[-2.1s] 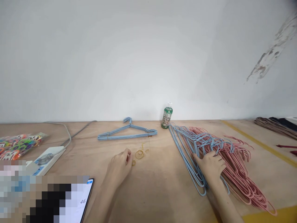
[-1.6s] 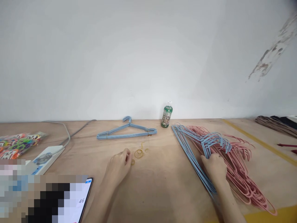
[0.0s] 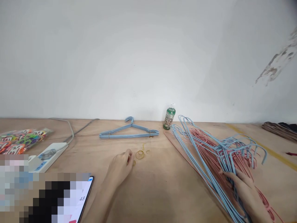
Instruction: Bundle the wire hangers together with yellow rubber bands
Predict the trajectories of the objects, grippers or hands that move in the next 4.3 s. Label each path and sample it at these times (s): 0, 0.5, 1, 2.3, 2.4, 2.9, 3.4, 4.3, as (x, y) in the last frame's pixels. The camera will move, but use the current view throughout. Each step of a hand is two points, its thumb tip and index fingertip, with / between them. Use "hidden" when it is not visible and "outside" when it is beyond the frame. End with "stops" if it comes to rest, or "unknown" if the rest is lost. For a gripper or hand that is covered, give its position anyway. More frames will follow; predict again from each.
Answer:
bunch of blue wire hangers: hidden (176, 172) (168, 184) (160, 192) (159, 192) (160, 191) (163, 191) (161, 183)
left hand: (132, 155)/(131, 159) (126, 164)/(116, 149) (145, 197)/(140, 173) (149, 197)/(152, 188) (144, 199)/(148, 194) (141, 200)/(148, 189) (116, 206)/(126, 187) (127, 201)/(130, 182)

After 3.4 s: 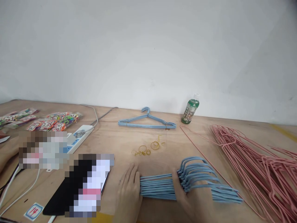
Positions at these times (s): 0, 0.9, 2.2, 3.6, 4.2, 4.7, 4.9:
bunch of blue wire hangers: (179, 185) (176, 177) (178, 178) (177, 177) stops
yellow rubber band: hidden hidden (159, 146) (158, 150) (156, 144) (156, 154) (155, 156)
left hand: (131, 186)/(141, 172) (141, 184)/(145, 169) (159, 145)/(157, 151) (162, 149)/(157, 150) (154, 147)/(157, 147) (158, 147)/(157, 145) (157, 147)/(159, 140)
right hand: (175, 171)/(176, 176) (171, 167)/(174, 157) (172, 163)/(172, 167) (170, 163)/(172, 168) (171, 166)/(173, 156) stops

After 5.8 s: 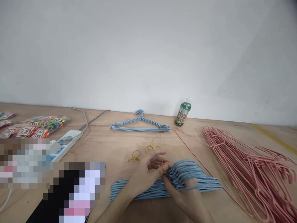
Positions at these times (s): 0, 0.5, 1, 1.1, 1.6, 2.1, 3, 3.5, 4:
yellow rubber band: (162, 165) (169, 170) (162, 162) (162, 160) (163, 156) (221, 172) (211, 174) (216, 197) (211, 183)
left hand: (167, 166)/(167, 154) (170, 169)/(173, 163) (161, 162)/(161, 158) (162, 176)/(165, 161) (154, 184)/(159, 160) (155, 183)/(162, 169) (155, 185)/(161, 174) stops
right hand: (165, 174)/(163, 168) (167, 181)/(160, 172) (166, 171)/(164, 158) (166, 170)/(164, 159) (166, 172)/(172, 166) (217, 178)/(212, 167) (209, 181)/(199, 168) (203, 192)/(194, 169) (224, 178)/(191, 153)

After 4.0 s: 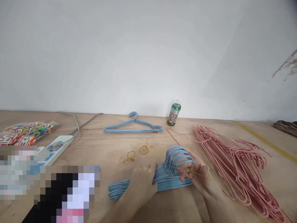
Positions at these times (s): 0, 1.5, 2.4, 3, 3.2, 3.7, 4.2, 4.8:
bunch of blue wire hangers: (163, 177) (162, 178) (150, 167) (150, 165) (151, 166) (153, 168) (158, 169) (160, 172)
yellow rubber band: (197, 172) (167, 165) (180, 164) (172, 162) (173, 163) (165, 161) (168, 164) (169, 165)
left hand: (151, 182)/(155, 171) (156, 178)/(157, 169) (145, 174)/(148, 161) (144, 173)/(148, 163) (145, 174)/(148, 165) (146, 176)/(151, 166) stops
right hand: (205, 165)/(180, 148) (170, 177)/(165, 179) (194, 170)/(187, 180) (183, 165)/(186, 172) (189, 159)/(186, 166) (193, 148)/(170, 145) (193, 146)/(170, 150) (187, 145)/(169, 150)

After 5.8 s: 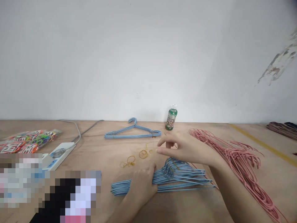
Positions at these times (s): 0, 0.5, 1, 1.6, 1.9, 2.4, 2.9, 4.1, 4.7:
yellow rubber band: (170, 168) (167, 170) (166, 165) (166, 164) (165, 164) (164, 163) (163, 165) (163, 165) (166, 170)
right hand: (159, 149)/(159, 150) (176, 168)/(168, 161) (158, 160)/(157, 159) (160, 163)/(158, 160) (160, 159)/(156, 161) (163, 165)/(158, 160) (165, 167)/(159, 159) (164, 168)/(158, 165) (168, 173)/(163, 161)

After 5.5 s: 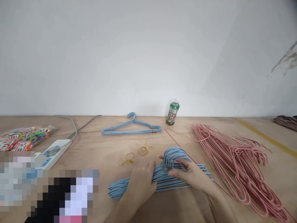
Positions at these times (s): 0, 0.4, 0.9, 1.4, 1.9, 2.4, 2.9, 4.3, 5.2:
bunch of blue wire hangers: (161, 176) (162, 177) (161, 176) (161, 175) (161, 175) (159, 177) (160, 177) (163, 182) (163, 181)
yellow rubber band: (166, 167) (167, 168) (165, 165) (166, 166) hidden hidden hidden (173, 179) (169, 177)
left hand: (151, 180)/(154, 171) (151, 181)/(154, 172) (151, 179)/(155, 168) (153, 177)/(157, 167) (157, 178)/(159, 171) (151, 179)/(155, 169) (152, 179)/(154, 169) (157, 188)/(161, 178) (156, 186)/(159, 178)
right hand: (167, 171)/(163, 163) (167, 172)/(162, 164) (164, 171)/(167, 171) (159, 171)/(166, 160) (162, 166)/(164, 158) (160, 161)/(160, 161) (162, 164)/(163, 165) (170, 189)/(166, 171) (172, 185)/(169, 175)

